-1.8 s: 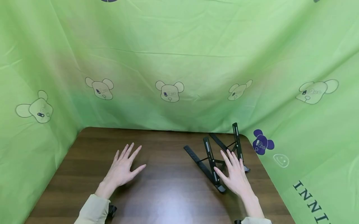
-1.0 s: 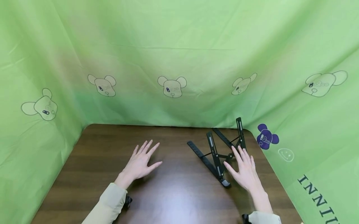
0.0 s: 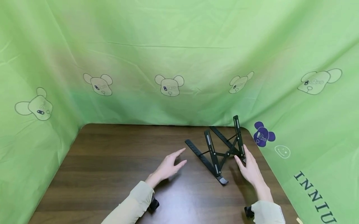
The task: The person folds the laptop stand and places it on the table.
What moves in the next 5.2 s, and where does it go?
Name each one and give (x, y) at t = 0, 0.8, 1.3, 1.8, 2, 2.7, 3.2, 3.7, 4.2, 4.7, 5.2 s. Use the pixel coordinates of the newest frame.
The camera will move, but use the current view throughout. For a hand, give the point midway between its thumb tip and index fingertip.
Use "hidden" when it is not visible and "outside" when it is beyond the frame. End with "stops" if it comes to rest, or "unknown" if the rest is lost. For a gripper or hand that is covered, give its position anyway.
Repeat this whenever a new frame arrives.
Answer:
black folding laptop stand: (226, 155) (226, 155) (226, 155) (223, 157) (221, 157) (217, 157) (209, 156) (202, 155) (195, 156) (189, 157) (184, 156)
left hand: (196, 153) (213, 151) (219, 154) (214, 155) (213, 155) (208, 154) (200, 148) (193, 146) (185, 145) (180, 146) (174, 145)
right hand: (250, 150) (253, 144) (250, 144) (247, 145) (246, 146) (242, 144) (238, 143) (232, 144) (226, 147) (219, 148) (215, 148)

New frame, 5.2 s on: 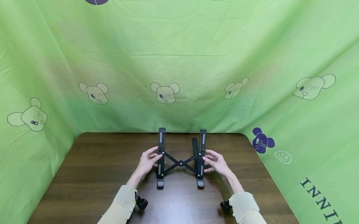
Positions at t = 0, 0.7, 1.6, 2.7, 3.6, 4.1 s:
black folding laptop stand: (181, 164) (176, 163) (175, 163) (174, 160) stops
right hand: (212, 155) (208, 154) (207, 153) (204, 153) stops

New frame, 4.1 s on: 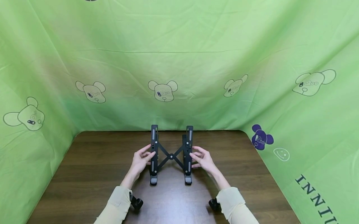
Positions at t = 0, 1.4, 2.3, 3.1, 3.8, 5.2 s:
black folding laptop stand: (171, 157) (170, 155) (168, 154) (165, 152) (163, 151) (161, 151)
right hand: (200, 151) (196, 151) (192, 151) (187, 151) (183, 151) (178, 151)

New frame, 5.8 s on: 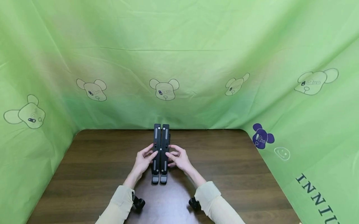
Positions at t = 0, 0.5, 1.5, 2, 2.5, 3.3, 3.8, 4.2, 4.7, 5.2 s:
left hand: (165, 148) (165, 148) (163, 155) (162, 169) (162, 174) (164, 176) (164, 179) (162, 177) (157, 170) (154, 167)
right hand: (176, 150) (175, 150) (185, 138) (182, 129) (179, 127) (178, 127) (179, 128) (181, 129) (183, 131) (184, 131)

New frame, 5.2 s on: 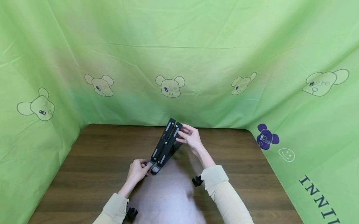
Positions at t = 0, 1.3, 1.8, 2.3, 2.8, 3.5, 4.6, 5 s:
left hand: (158, 163) (155, 160) (154, 159) (153, 158) (153, 156) (153, 153) (153, 149) (153, 148)
right hand: (188, 129) (187, 130) (187, 131) (187, 132) (187, 133) (189, 135) stops

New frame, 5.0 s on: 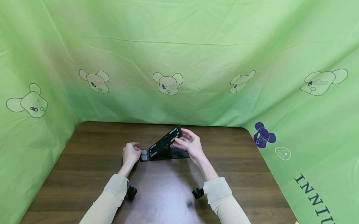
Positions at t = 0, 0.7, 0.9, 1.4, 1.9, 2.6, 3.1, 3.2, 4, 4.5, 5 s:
left hand: (150, 147) (151, 142) (152, 140) (153, 139) (152, 142) (152, 146) (152, 144) (152, 144) (154, 141) (155, 139) (157, 138)

